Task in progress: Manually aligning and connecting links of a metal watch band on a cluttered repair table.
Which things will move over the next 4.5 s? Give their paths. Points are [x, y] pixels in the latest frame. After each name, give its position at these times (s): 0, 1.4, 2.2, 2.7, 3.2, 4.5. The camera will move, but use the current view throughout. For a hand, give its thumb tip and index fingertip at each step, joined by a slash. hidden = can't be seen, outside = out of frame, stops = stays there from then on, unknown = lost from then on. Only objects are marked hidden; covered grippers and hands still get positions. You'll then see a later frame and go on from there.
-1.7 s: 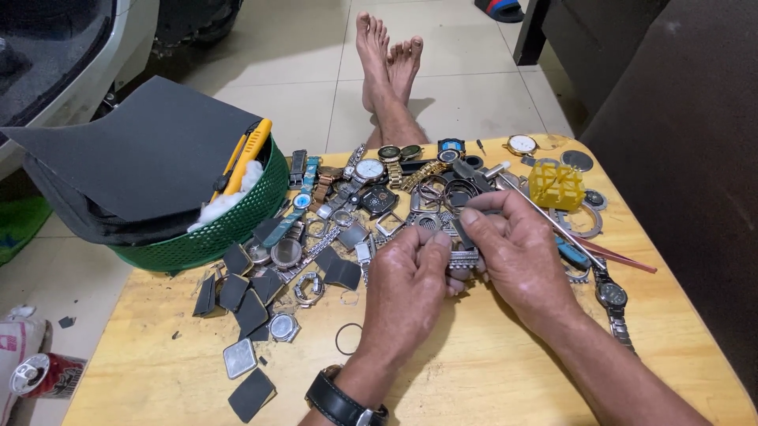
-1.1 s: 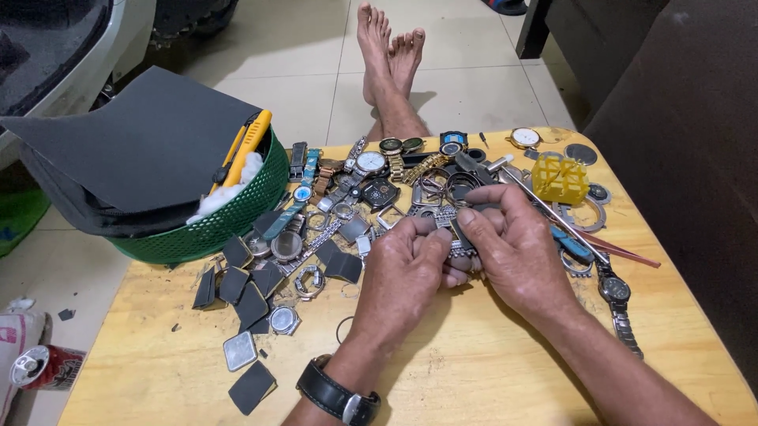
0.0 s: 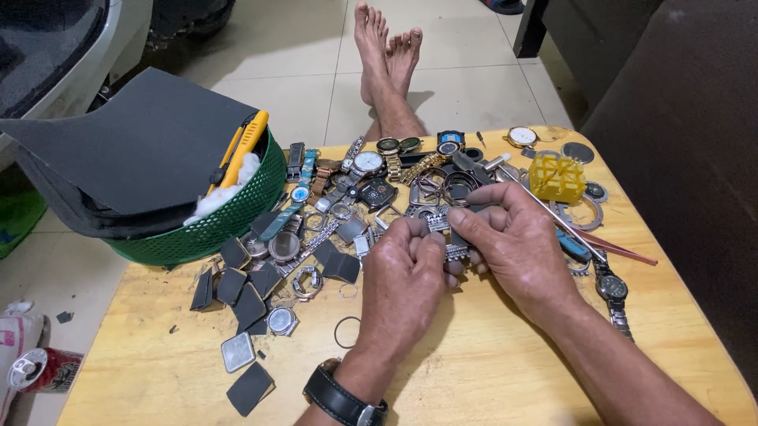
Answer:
silver metal watch with link band: [449, 237] [454, 240] [453, 238] [444, 242] [432, 230] [437, 231]
left hand: [430, 241]/[440, 237] [445, 248]/[450, 242] [441, 228]/[444, 235] [436, 234]/[431, 227] [440, 240]/[441, 221] [446, 242]/[439, 219]
right hand: [458, 213]/[474, 201] [460, 213]/[464, 196] [467, 215]/[464, 199] [459, 225]/[457, 204] [456, 229]/[458, 204] [456, 213]/[467, 196]

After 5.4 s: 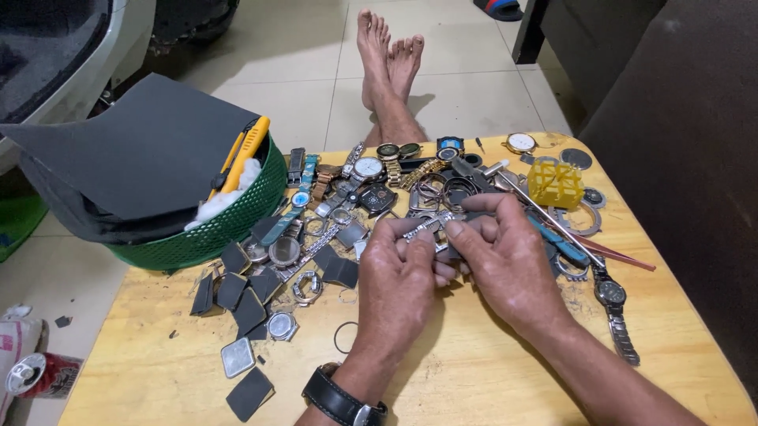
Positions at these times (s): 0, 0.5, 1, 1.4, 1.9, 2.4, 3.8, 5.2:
silver metal watch with link band: [432, 230] [442, 236] [439, 233] [440, 234] [452, 246] [452, 244] [455, 246] [439, 240]
small dark sandpaper piece: [455, 246] [459, 233] [455, 237] [453, 236] [457, 230] [459, 237] [461, 223] [448, 244]
left hand: [432, 242]/[426, 222] [439, 245]/[434, 235] [436, 242]/[429, 232] [436, 241]/[430, 230] [448, 251]/[445, 243] [449, 248]/[443, 240] [447, 250]/[453, 244] [433, 239]/[437, 230]
right hand: [453, 232]/[466, 204] [459, 218]/[472, 202] [455, 223]/[470, 198] [455, 220]/[469, 199] [458, 215]/[472, 198] [462, 219]/[466, 203] [460, 210]/[473, 203] [449, 227]/[454, 225]

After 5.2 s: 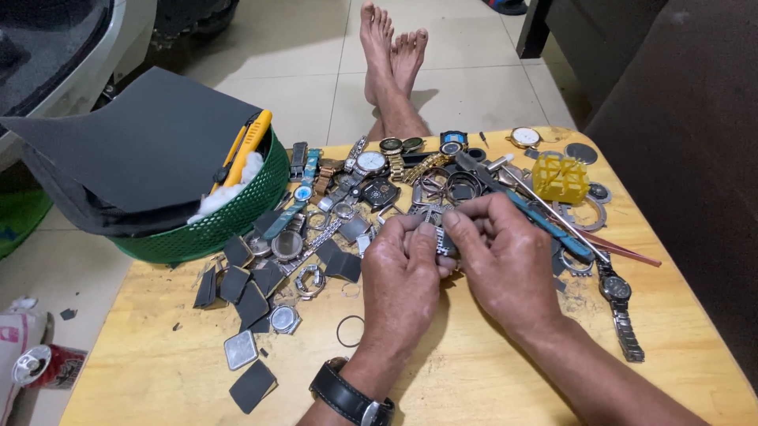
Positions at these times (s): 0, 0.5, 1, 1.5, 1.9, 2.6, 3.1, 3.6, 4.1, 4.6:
silver metal watch with link band: [441, 234] [441, 238] [444, 240] [445, 240] [456, 248] stops
small dark sandpaper piece: [450, 239] [453, 230] [460, 232] [462, 224] [460, 235] stops
left hand: [435, 234]/[439, 224] [433, 236]/[435, 226] [436, 236]/[438, 228] [425, 231]/[439, 229] [433, 237]/[448, 237] [446, 243]/[457, 250] [448, 243]/[455, 252] [444, 241]/[450, 238] [444, 240]/[452, 239] [445, 242]/[452, 245]
right hand: [451, 222]/[456, 219] [458, 217]/[459, 218] [461, 214]/[467, 210] [463, 205]/[470, 200] [457, 214]/[470, 204] [464, 216]/[471, 201] [462, 212]/[463, 210] [455, 220]/[459, 213] [453, 221]/[454, 210] [460, 216]/[463, 195]

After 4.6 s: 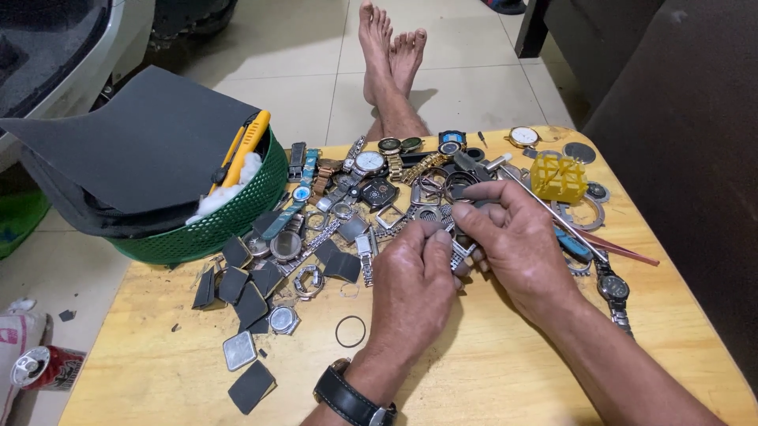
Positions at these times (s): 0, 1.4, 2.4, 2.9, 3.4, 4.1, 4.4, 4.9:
silver metal watch with link band: [458, 247] [442, 236] [457, 241] [454, 241] [452, 235] [454, 240] stops
small dark sandpaper piece: [462, 231] [448, 232] [461, 223] [459, 226] [463, 231] [460, 229] [458, 227] [463, 214]
left hand: [446, 240]/[453, 243] [433, 232]/[441, 228] [443, 239]/[452, 230] stops

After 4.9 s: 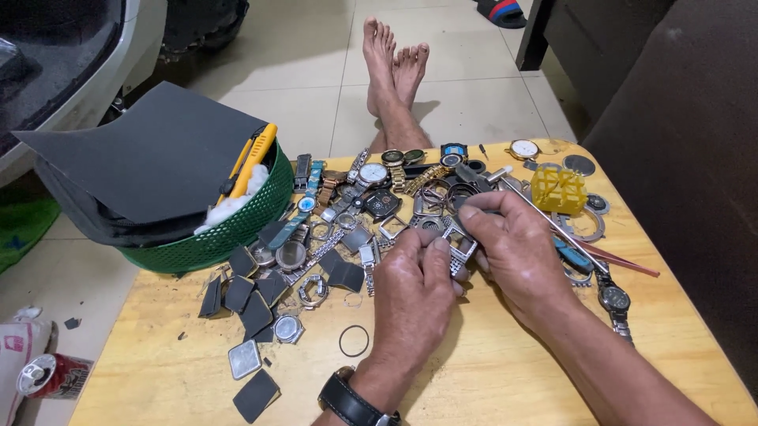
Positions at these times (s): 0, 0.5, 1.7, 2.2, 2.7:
silver metal watch with link band: [458, 250] [453, 247] [452, 241] [447, 225] [446, 224]
small dark sandpaper piece: [464, 225] [467, 235] [460, 230] [455, 242] [453, 242]
left hand: [447, 248]/[452, 242] [441, 246]/[448, 244] [445, 245]/[453, 241] [442, 243]/[453, 256] [443, 244]/[451, 258]
right hand: [465, 216]/[461, 210] [466, 224]/[465, 204] [467, 221]/[469, 207] [456, 232]/[464, 202] [456, 229]/[466, 202]

